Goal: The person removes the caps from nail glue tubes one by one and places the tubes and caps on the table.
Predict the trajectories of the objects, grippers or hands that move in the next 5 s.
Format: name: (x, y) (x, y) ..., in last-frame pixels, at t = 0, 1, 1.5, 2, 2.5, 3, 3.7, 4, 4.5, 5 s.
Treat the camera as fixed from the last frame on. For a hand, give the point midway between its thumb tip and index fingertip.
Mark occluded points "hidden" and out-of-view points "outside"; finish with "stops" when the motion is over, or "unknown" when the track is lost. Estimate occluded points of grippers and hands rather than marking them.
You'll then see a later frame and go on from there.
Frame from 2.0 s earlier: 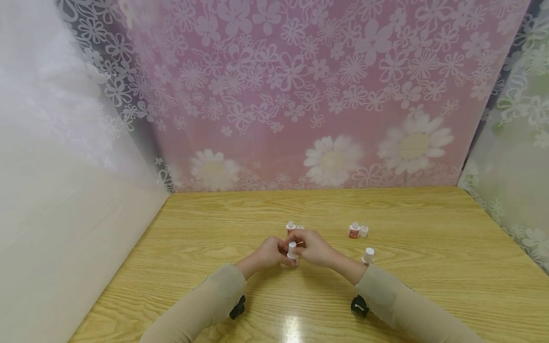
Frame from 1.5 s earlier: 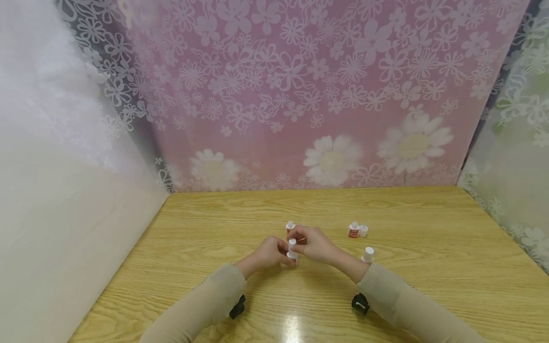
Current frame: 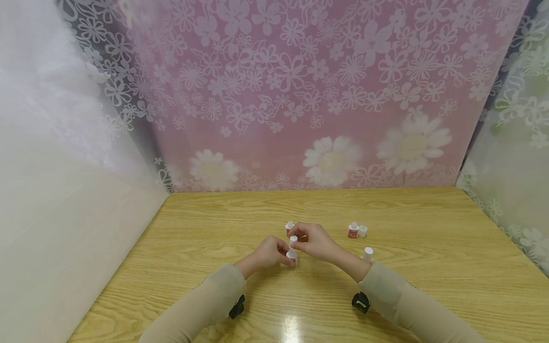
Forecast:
white nail glue cap: (293, 240) (293, 241) (293, 238) (295, 237) (296, 235) (303, 229) stops
right hand: (295, 241) (295, 242) (294, 239) (297, 237) (297, 233) (304, 227) (312, 223) (313, 226) stops

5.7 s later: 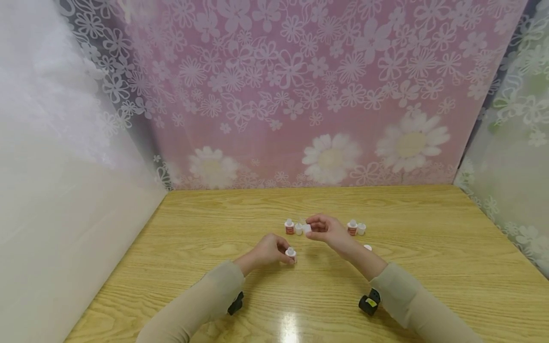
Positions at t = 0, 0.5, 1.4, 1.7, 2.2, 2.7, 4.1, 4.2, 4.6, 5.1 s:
white nail glue cap: (307, 229) (306, 234) (300, 250) (301, 252) stops
left hand: (299, 258) (299, 258) (297, 257) (296, 257) (297, 258) (296, 258) (318, 235) (322, 233) (335, 233) (352, 235)
right hand: (311, 227) (310, 234) (305, 251) (306, 253) (305, 255) (306, 256) (318, 234) (322, 232) (335, 228) (356, 229)

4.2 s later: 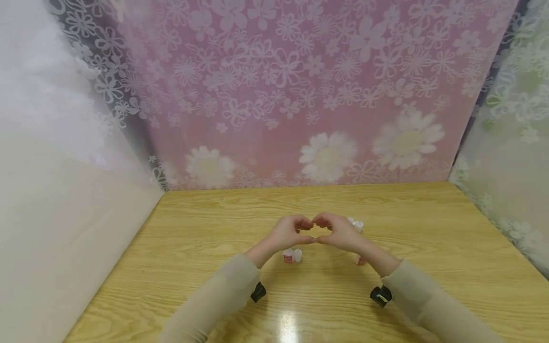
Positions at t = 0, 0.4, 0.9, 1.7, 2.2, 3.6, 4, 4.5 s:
left hand: (320, 232) (333, 232) (349, 233) (369, 251) (371, 256) stops
right hand: (319, 231) (332, 226) (353, 227) (367, 241) (367, 247) stops

